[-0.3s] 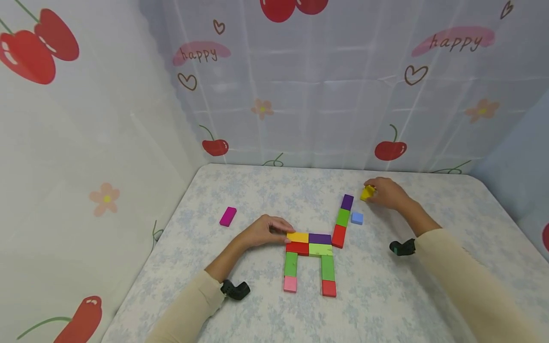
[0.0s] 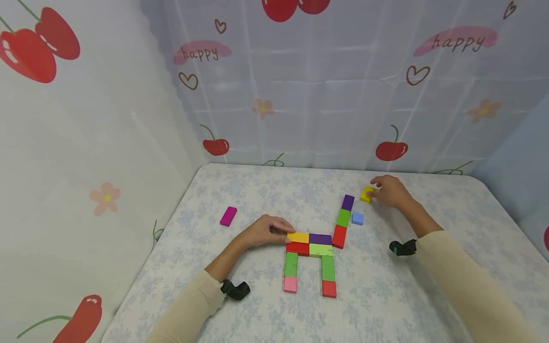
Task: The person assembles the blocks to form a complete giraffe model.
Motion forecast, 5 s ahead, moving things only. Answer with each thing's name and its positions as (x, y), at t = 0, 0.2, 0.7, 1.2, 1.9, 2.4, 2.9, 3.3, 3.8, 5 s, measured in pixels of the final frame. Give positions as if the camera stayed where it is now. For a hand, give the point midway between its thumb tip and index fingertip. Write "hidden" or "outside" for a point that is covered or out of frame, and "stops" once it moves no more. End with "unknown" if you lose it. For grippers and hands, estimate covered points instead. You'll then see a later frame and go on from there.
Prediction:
yellow rectangular block: (367, 194) (368, 194) (367, 194) (360, 191) (352, 188) stops
right hand: (371, 191) (375, 192) (373, 191) (366, 188) (359, 187) (357, 188) (357, 189) (356, 188) (361, 184) (362, 209)

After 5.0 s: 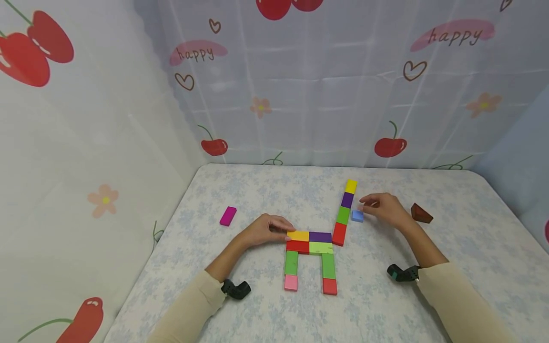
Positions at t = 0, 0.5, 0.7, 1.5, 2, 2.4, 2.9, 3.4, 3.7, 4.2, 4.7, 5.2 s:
small light blue block: (357, 216) (357, 216) (357, 215) (361, 207) (367, 183) (364, 181) (362, 180) (357, 177) stops
right hand: (362, 206) (363, 216) (363, 215) (365, 208) (371, 185) (369, 182) (368, 180) (364, 178) (362, 177) (360, 177) (361, 176) (365, 174)

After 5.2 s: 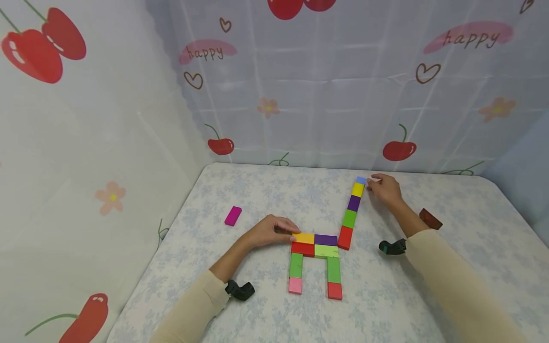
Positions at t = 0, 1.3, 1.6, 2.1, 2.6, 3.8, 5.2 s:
brown angular block: (431, 219) (431, 219) (431, 219) (431, 219) (433, 221) (418, 208) (418, 205)
right hand: (373, 177) (405, 190) (413, 197) (423, 212) (428, 216) (412, 210) (419, 205)

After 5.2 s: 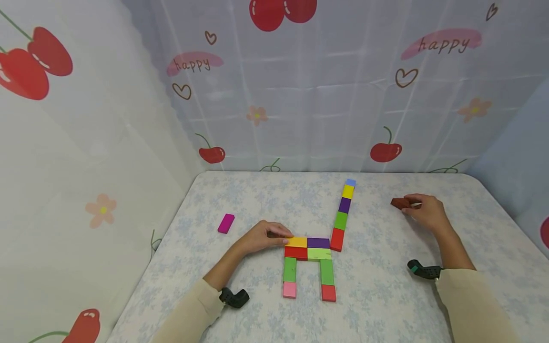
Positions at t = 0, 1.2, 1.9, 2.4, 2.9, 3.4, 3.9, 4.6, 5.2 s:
brown angular block: (402, 203) (379, 191) (371, 187) (370, 186) (368, 184) stops
right hand: (407, 204) (383, 192) (376, 187) stops

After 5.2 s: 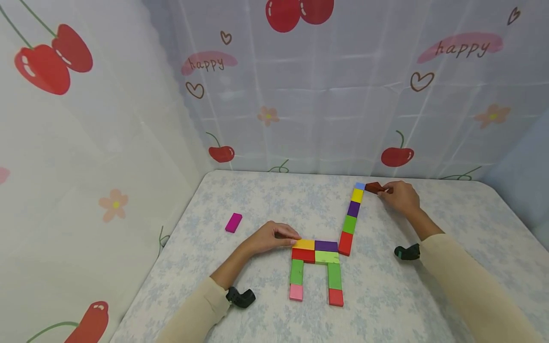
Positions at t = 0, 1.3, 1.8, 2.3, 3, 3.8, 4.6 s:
left hand: (300, 242) (299, 243) (299, 243) (300, 243) (299, 243) (297, 236) (253, 205)
right hand: (384, 192) (379, 220) (368, 230) (356, 238) (352, 243) stops

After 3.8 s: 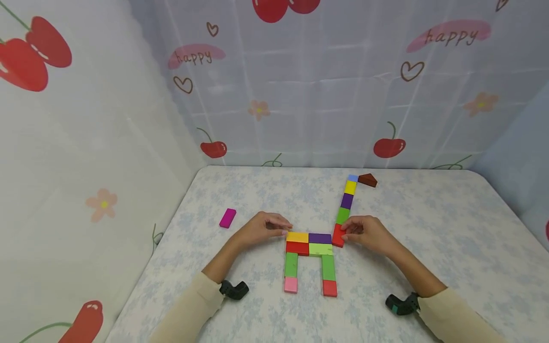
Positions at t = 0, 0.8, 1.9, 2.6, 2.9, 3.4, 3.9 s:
magenta rectangular block: (227, 218) (227, 218) (237, 219) (242, 222) (242, 223) (244, 223) (252, 227)
left hand: (291, 230) (246, 200) (244, 211) (249, 220) (247, 223) (248, 224) (254, 229)

